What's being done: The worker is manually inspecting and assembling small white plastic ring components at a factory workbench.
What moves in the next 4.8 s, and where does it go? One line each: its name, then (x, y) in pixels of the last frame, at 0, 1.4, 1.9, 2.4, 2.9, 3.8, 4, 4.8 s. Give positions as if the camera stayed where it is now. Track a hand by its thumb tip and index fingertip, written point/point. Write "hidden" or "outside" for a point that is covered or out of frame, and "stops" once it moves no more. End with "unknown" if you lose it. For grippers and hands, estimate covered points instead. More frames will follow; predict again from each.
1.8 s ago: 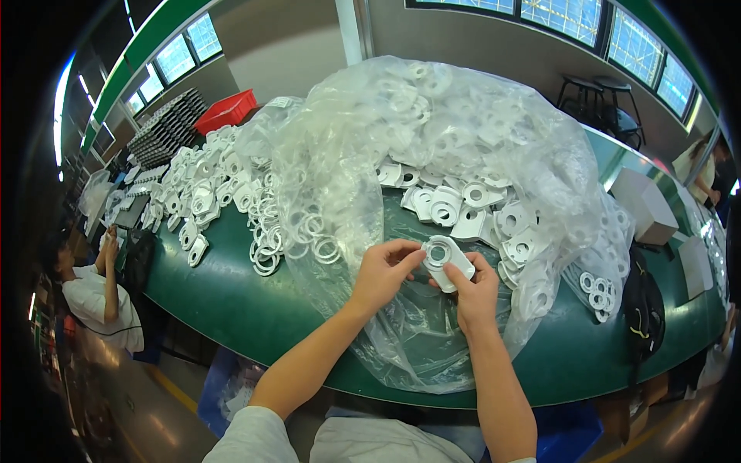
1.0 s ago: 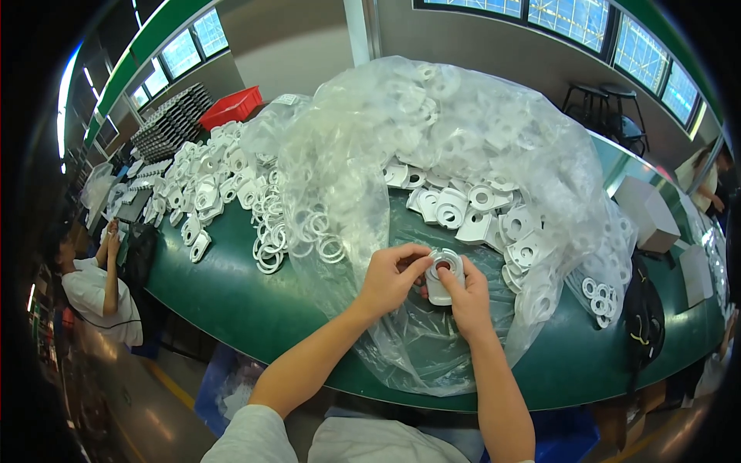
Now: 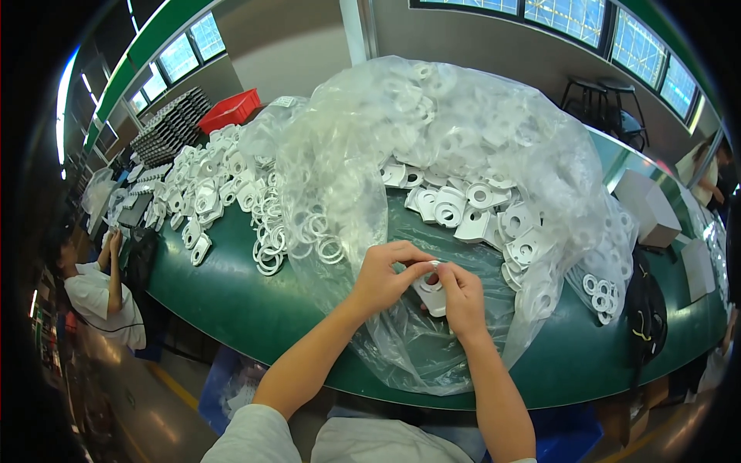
white plastic housing plate: (432, 291) (320, 265) (204, 199) stops
white plastic housing plate: (449, 207) (449, 207) (449, 207) (434, 204) (419, 256) (438, 260) (436, 268) (442, 278)
white plastic flanged washer: hidden hidden hidden hidden hidden (423, 250) (427, 256) (439, 268)
left hand: (427, 265)/(431, 257) (308, 272)/(304, 240) (270, 194)/(270, 175) (404, 205)/(412, 201) (567, 300)/(575, 291) (415, 246)/(419, 230) (424, 252)/(421, 244) (433, 279)/(433, 252)
right hand: (442, 265)/(430, 283) (471, 256)/(448, 259) (458, 254)/(433, 266) (440, 246)/(421, 247) (423, 255)/(430, 240) (425, 267)/(438, 248) (428, 269)/(436, 256) (452, 257)/(447, 269)

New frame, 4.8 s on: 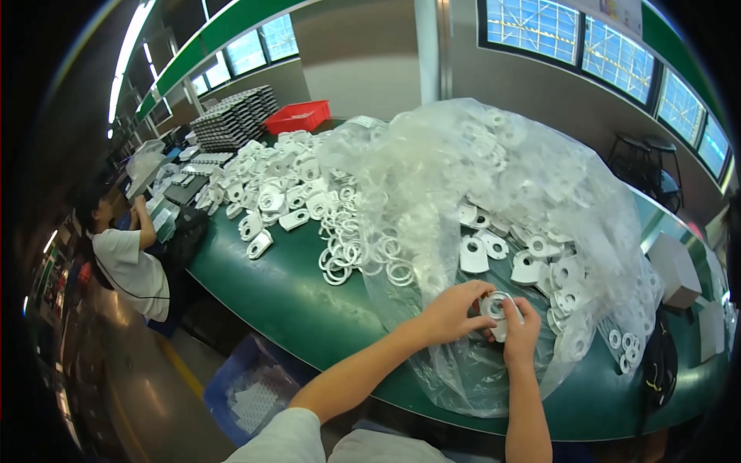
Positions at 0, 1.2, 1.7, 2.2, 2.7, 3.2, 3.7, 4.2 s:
white plastic housing plate: (498, 315) (492, 313) (497, 304) stops
white plastic flanged washer: (497, 306) (488, 304) (495, 293) (496, 287) (496, 287) (497, 289) (502, 292) (494, 291)
thin white plastic ring: hidden hidden (442, 237) (448, 266) (498, 284) (498, 288) (502, 291) (497, 285)
left hand: (490, 315)/(495, 290) (358, 251)/(359, 246) (428, 233)/(433, 221) (445, 254)/(447, 242) (485, 285)/(483, 282) (489, 292)/(485, 287) (491, 295)/(487, 295) (483, 279)/(482, 283)
right hand: (509, 297)/(501, 307) (514, 294)/(492, 305) (517, 293)/(497, 297) (507, 299)/(496, 290) (492, 311)/(498, 289) (494, 305)/(498, 289) (499, 304)/(502, 291) (514, 294)/(497, 291)

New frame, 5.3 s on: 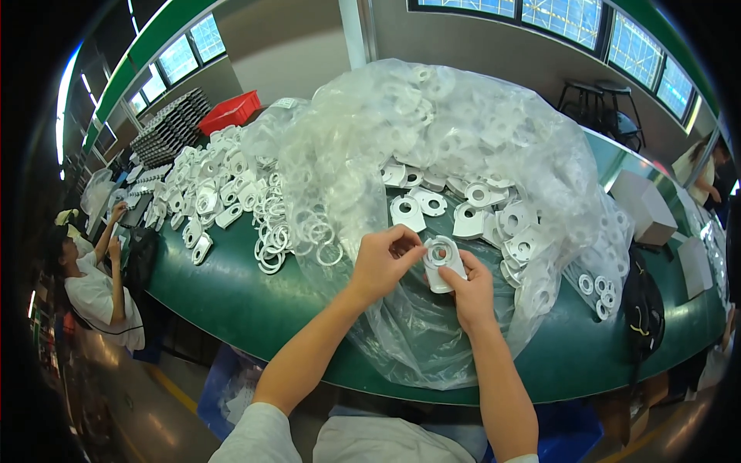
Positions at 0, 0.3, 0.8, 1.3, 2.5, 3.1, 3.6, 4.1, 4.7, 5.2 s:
white plastic housing plate: (443, 265) (443, 266) (444, 269) (435, 272) (256, 251) (229, 217) stops
white plastic housing plate: (406, 214) (406, 214) (406, 214) (406, 214) (406, 214) (406, 214) (426, 211) (427, 219) (440, 253) (442, 259)
left hand: (423, 249)/(418, 248) (424, 251)/(425, 248) (426, 252)/(429, 250) (427, 253)/(434, 245) (247, 242)/(251, 245) (390, 230)/(392, 220) (418, 243)/(417, 226) (399, 226)/(397, 215) (576, 300)/(582, 291) (575, 298)/(588, 288)
right hand: (441, 269)/(441, 250) (441, 271)/(444, 251) (446, 261)/(438, 255) (448, 258)/(432, 261) (453, 261)/(433, 280) (449, 258)/(432, 271) (456, 242)/(436, 242) (444, 245)/(420, 251) (422, 257)/(425, 239) (427, 261)/(426, 243)

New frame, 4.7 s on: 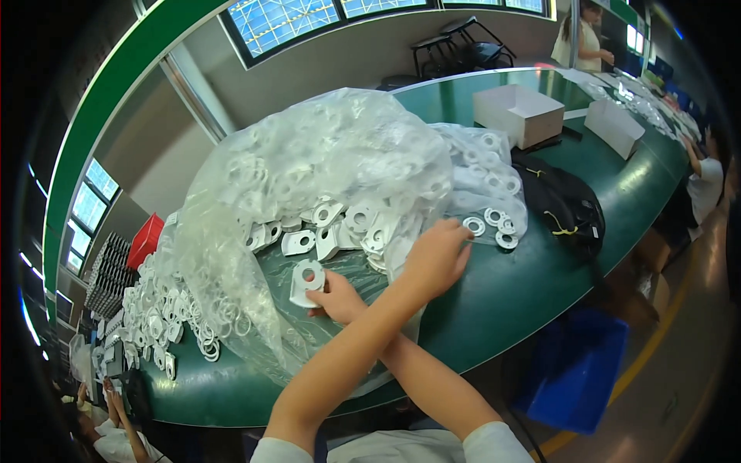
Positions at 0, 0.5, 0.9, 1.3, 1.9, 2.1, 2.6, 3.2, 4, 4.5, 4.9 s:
white plastic housing plate: (307, 284) (309, 288) (311, 285) (306, 289) (305, 289) (300, 293) (296, 299) (294, 309) (304, 307) (305, 302) (308, 300)
white plastic flanged washer: (474, 226) (474, 226) (474, 226) (474, 226) (280, 366) (316, 282) (332, 282) (351, 281) stops
thin white plastic ring: hidden hidden hidden hidden hidden hidden hidden hidden hidden (221, 292) (271, 294)
left hand: (464, 248)/(466, 237) (446, 252)/(453, 235) (237, 276)/(241, 269) (201, 267)/(202, 260) (258, 369)/(257, 360) (278, 296)/(284, 287) (290, 297)/(295, 283) (297, 303)/(294, 287) (246, 340)/(242, 333) (205, 294)/(215, 296) (265, 282)/(278, 285)
right hand: (305, 292)/(304, 275) (309, 293)/(304, 279) (314, 287)/(311, 271) (314, 287)/(310, 275) (311, 287)/(308, 269) (308, 294)/(304, 265) (310, 299)/(304, 268) (309, 302)/(306, 297) (317, 290)/(308, 292) (314, 304)/(308, 289) (315, 301)/(309, 286)

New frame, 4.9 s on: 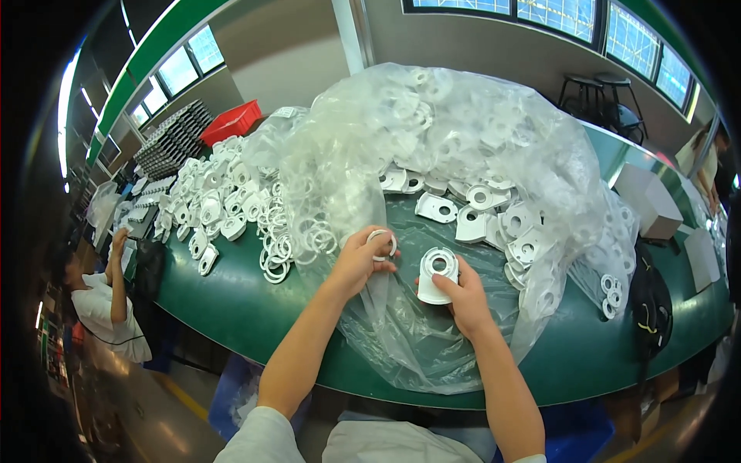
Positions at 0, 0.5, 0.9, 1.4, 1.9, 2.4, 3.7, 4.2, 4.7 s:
thin white plastic ring: (381, 244) (401, 267) (404, 276) (418, 253) (432, 259) (433, 262) (446, 263) (435, 261) (435, 266)
left hand: (383, 229)/(393, 239) (398, 254)/(401, 249) (403, 261)/(402, 251) (405, 260)/(407, 253) (418, 278)/(428, 267) (417, 280)/(432, 270) (436, 304)/(441, 293) (416, 256)/(421, 249) (420, 263)/(423, 259)
right hand: (434, 277)/(432, 258) (434, 285)/(434, 259) (434, 283)/(435, 259) (434, 285)/(435, 257) (431, 286)/(432, 260) (434, 290)/(431, 258) (452, 278)/(448, 255) (439, 274)/(433, 260) (441, 274)/(431, 267)

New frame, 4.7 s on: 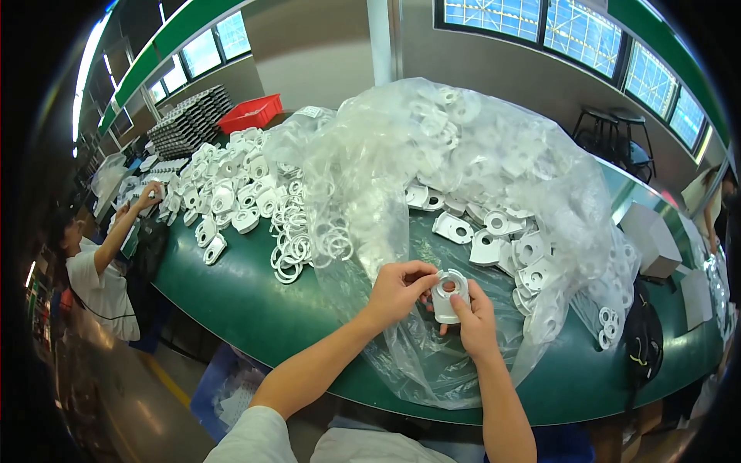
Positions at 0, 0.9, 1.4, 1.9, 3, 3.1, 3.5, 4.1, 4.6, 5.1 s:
white plastic housing plate: (449, 296) (454, 298) (445, 306) (445, 312) (450, 300) (444, 291) (214, 206) hidden hidden hidden
thin white plastic ring: (449, 284) (454, 286) (446, 293) (444, 298) hidden hidden hidden hidden hidden hidden
white plastic flanged washer: hidden hidden hidden hidden hidden hidden hidden (612, 317) (577, 322) hidden
left hand: (435, 279)/(438, 275) (438, 285)/(446, 273) (437, 288)/(443, 278) (437, 292)/(440, 285) (439, 291)/(448, 273) (421, 282)/(427, 261) (220, 215)/(213, 200) (563, 324)/(574, 319) (565, 321)/(567, 317) (456, 236)/(468, 222)
right hand: (455, 292)/(445, 284) (467, 283)/(449, 288) (455, 289)/(443, 300) (454, 290)/(447, 307) (452, 303)/(447, 285) (453, 301)/(447, 287) (439, 297)/(433, 300) (425, 297)/(423, 294) (425, 300)/(421, 298) (427, 303)/(423, 299)

